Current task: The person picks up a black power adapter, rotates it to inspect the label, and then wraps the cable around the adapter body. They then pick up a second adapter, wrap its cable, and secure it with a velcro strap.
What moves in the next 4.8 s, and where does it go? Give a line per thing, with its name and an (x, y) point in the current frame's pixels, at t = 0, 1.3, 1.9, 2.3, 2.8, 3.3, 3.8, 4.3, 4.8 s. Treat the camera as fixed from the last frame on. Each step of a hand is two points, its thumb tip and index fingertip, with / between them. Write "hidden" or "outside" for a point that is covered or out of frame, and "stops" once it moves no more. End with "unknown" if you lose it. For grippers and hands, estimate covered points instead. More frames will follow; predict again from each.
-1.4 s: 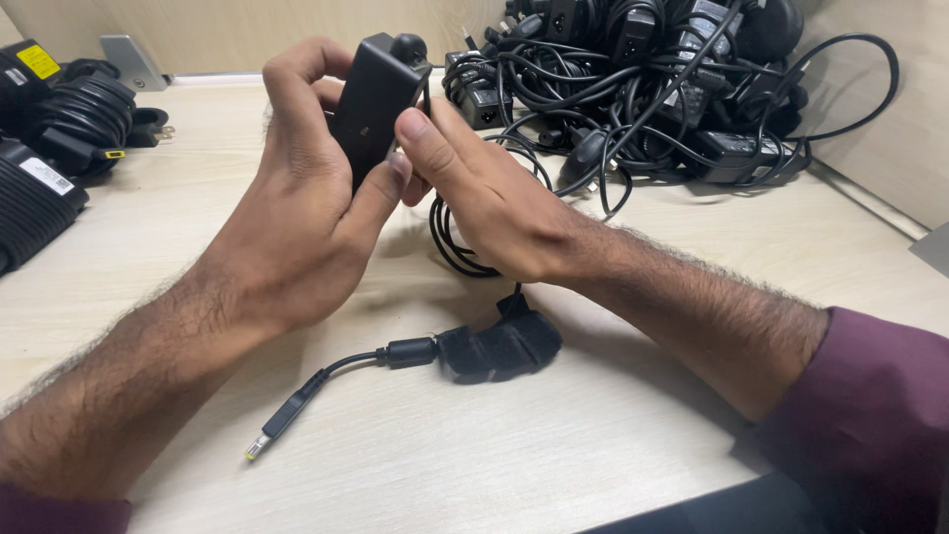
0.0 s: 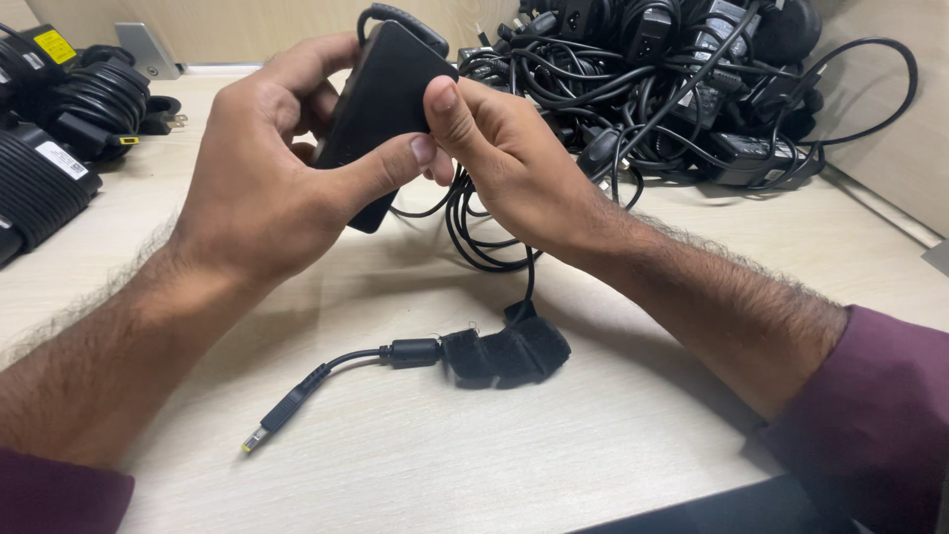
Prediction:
black power adapter with cable and velcro strap: (380, 119) (386, 125) (380, 111) (384, 111) (372, 170) (381, 134) (381, 116) (384, 113) (372, 143)
left hand: (429, 153)/(394, 48) (435, 192)/(412, 120) (412, 158)/(356, 58) (409, 173)/(366, 72) (399, 207)/(412, 197) (420, 150)/(401, 102) (383, 99)/(364, 76) (394, 104)/(372, 52) (374, 129)/(417, 139)
right hand: (445, 96)/(427, 160) (411, 134)/(398, 116) (409, 130)/(396, 123) (393, 140)/(399, 134) (406, 181)/(427, 192) (436, 127)/(432, 180) (433, 106)/(429, 173) (438, 108)/(445, 171) (420, 138)/(409, 172)

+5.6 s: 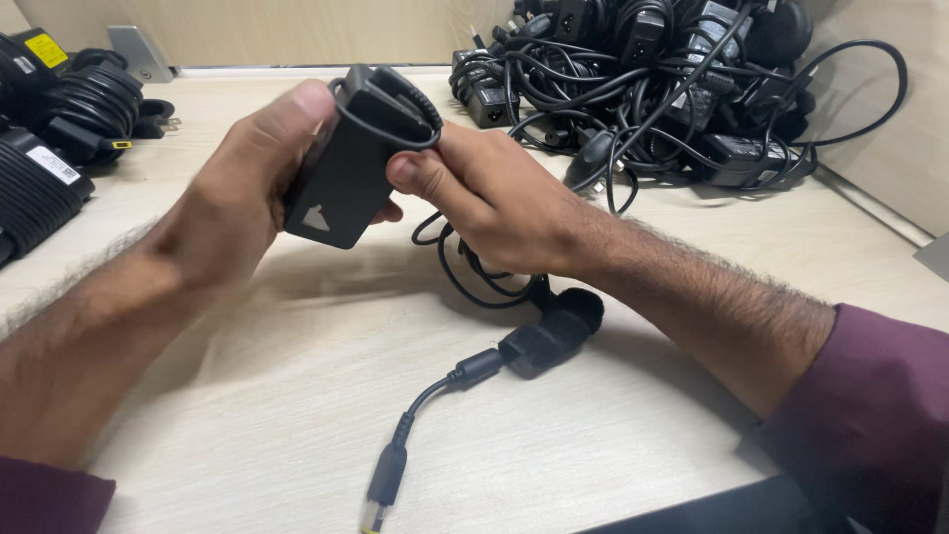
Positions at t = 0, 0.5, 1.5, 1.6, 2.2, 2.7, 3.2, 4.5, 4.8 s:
black power adapter with cable and velcro strap: (353, 160) (368, 171) (336, 98) (341, 92) (379, 103) (366, 126) (369, 123) (361, 150) (348, 140)
left hand: (323, 109)/(397, 142) (352, 108)/(413, 174) (397, 112)/(340, 48) (393, 114)/(322, 37) (406, 156)/(370, 38) (380, 164)/(367, 81) (401, 145)/(328, 103) (411, 185)/(383, 91) (384, 162)/(359, 107)
right hand: (397, 164)/(395, 182) (413, 176)/(419, 178) (396, 128)/(381, 98) (395, 109)/(375, 120) (436, 92)/(406, 107) (405, 133)/(379, 85) (396, 130)/(368, 83) (378, 170)/(355, 140) (375, 159)/(369, 120)

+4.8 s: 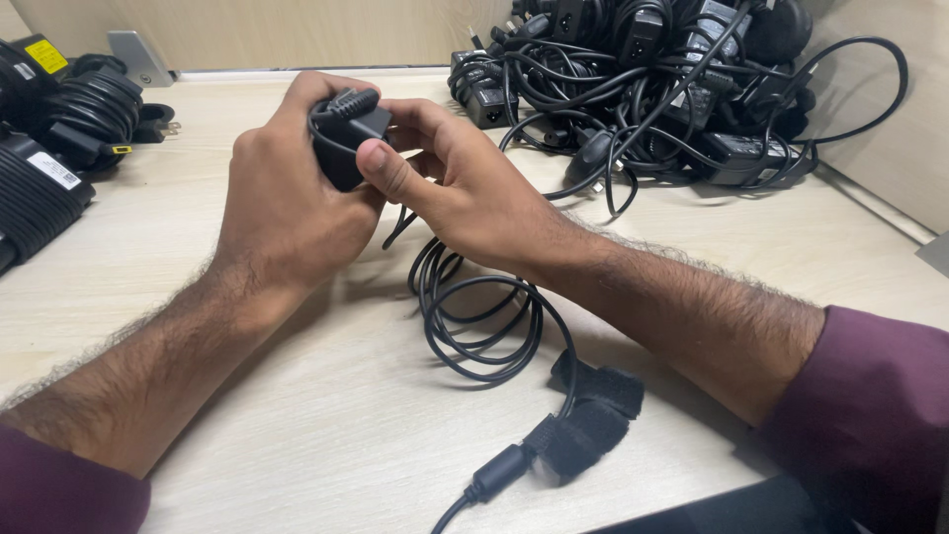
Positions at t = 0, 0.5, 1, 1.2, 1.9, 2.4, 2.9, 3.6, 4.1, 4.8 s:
black power adapter with cable and velcro strap: (347, 142) (369, 148) (371, 156) (369, 155) (263, 95) (213, 91) (204, 87) (210, 89) (262, 94) (361, 158)
left hand: (384, 163)/(358, 108) (404, 185)/(354, 101) (397, 195)/(370, 120) (401, 189)/(363, 120) (323, 106)/(279, 75) (277, 91)/(231, 65) (271, 91)/(225, 64) (276, 91)/(226, 61) (319, 97)/(278, 70) (364, 124)/(372, 137)
right hand: (374, 162)/(368, 122) (370, 172)/(373, 128) (380, 194)/(395, 75) (383, 183)/(390, 112) (427, 125)/(420, 110) (420, 165)/(490, 199) (419, 120)/(414, 125) (488, 68)/(457, 134) (393, 144)/(417, 150) (382, 170)/(367, 103)

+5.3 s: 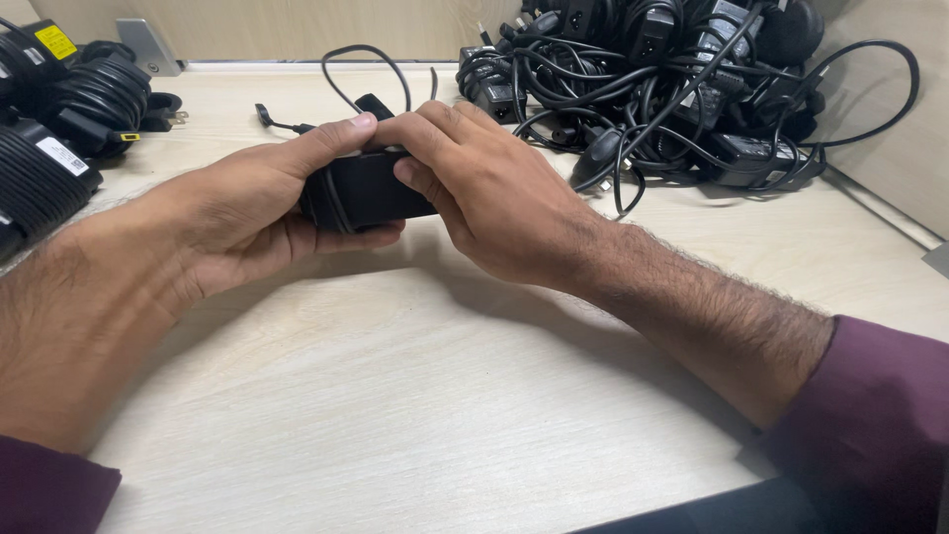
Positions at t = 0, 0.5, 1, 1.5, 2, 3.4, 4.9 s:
black power adapter with cable and velcro strap: (378, 190) (379, 204) (377, 198) (380, 201) (387, 175) (412, 171) (427, 160)
left hand: (361, 121)/(384, 174) (347, 135)/(365, 175) (352, 117)/(354, 167) (344, 98)/(362, 166) (338, 82)/(380, 141) (351, 127)/(387, 185) (420, 201)/(421, 164)
right hand: (405, 172)/(382, 141) (374, 255)/(377, 155) (364, 249)/(370, 149) (358, 243)/(382, 165) (369, 188)/(397, 181) (403, 173)/(409, 129) (421, 142)/(451, 145)

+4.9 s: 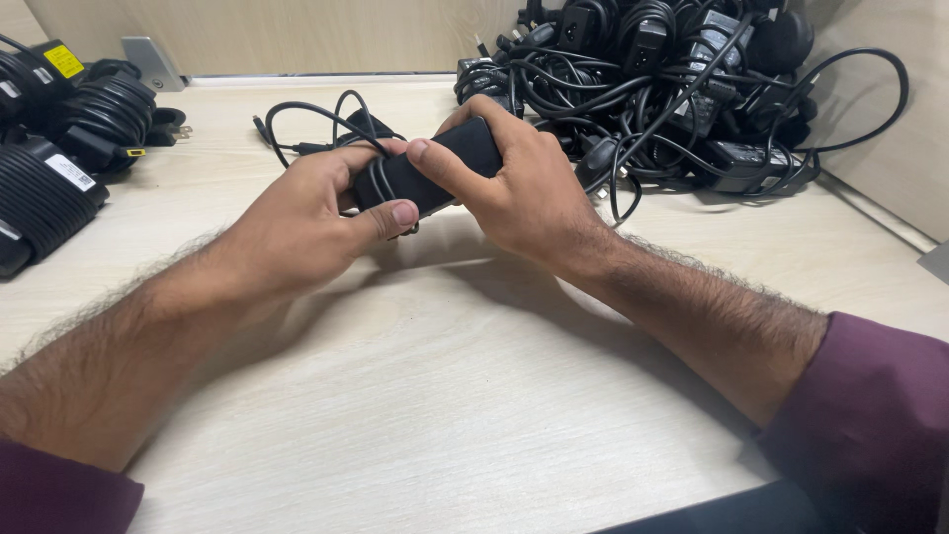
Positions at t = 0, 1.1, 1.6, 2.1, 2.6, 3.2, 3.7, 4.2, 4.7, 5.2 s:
black power adapter with cable and velcro strap: (427, 171) (424, 173) (428, 156) (430, 168) (416, 173) (435, 155) (434, 153) (436, 155) (434, 148) (433, 160)
left hand: (420, 211)/(421, 174) (410, 193)/(412, 146) (406, 166)/(410, 125) (394, 152)/(423, 136) (367, 145)/(404, 153) (406, 156)/(414, 132) (403, 153)/(419, 150) (411, 161)/(418, 146) (428, 185)/(417, 140) (427, 207)/(417, 155)
right hand: (422, 154)/(451, 155) (413, 164)/(436, 132) (426, 136)/(447, 121) (418, 160)/(436, 133) (404, 214)/(429, 128) (414, 183)/(458, 133) (415, 174)/(457, 142) (412, 169)/(467, 151) (417, 152)/(463, 148) (414, 164)/(465, 150)

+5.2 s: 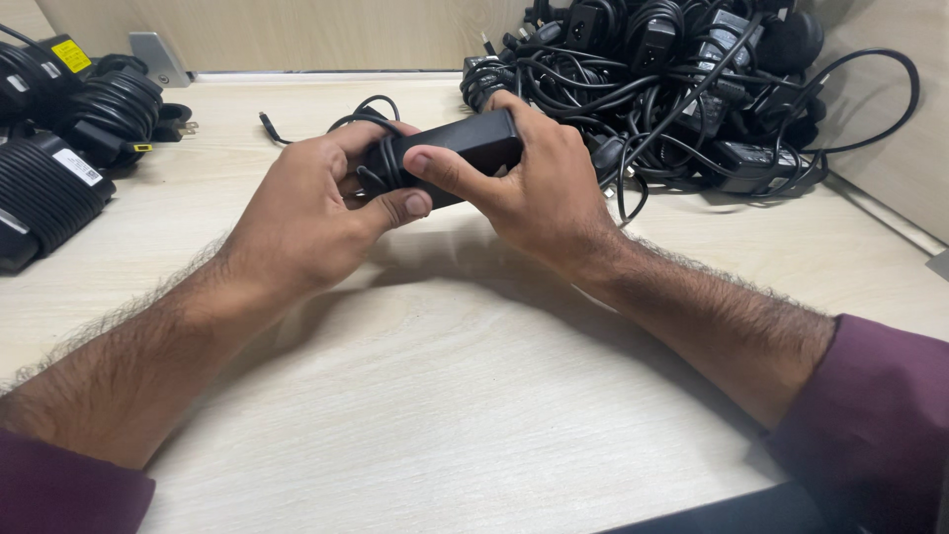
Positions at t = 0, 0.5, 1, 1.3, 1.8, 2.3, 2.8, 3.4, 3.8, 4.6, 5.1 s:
black power adapter with cable and velcro strap: (442, 159) (442, 169) (445, 171) (443, 179) (418, 173) (413, 194) (428, 161) (442, 163) (438, 172) (430, 161) (432, 159)
left hand: (435, 206)/(425, 153) (432, 209)/(421, 171) (430, 198)/(418, 151) (423, 179)/(424, 135) (378, 140)/(402, 131) (372, 144)/(392, 165) (407, 145)/(407, 143) (440, 213)/(416, 149) (439, 224)/(414, 167) (422, 202)/(404, 143) (432, 202)/(404, 142)
right hand: (424, 162)/(473, 149) (425, 175)/(479, 165) (420, 168)/(473, 160) (427, 153)/(465, 190) (416, 187)/(438, 127) (410, 220)/(415, 150) (426, 174)/(446, 145) (439, 147)/(471, 173) (437, 153)/(468, 182) (419, 185)/(445, 113) (420, 174)/(454, 133)

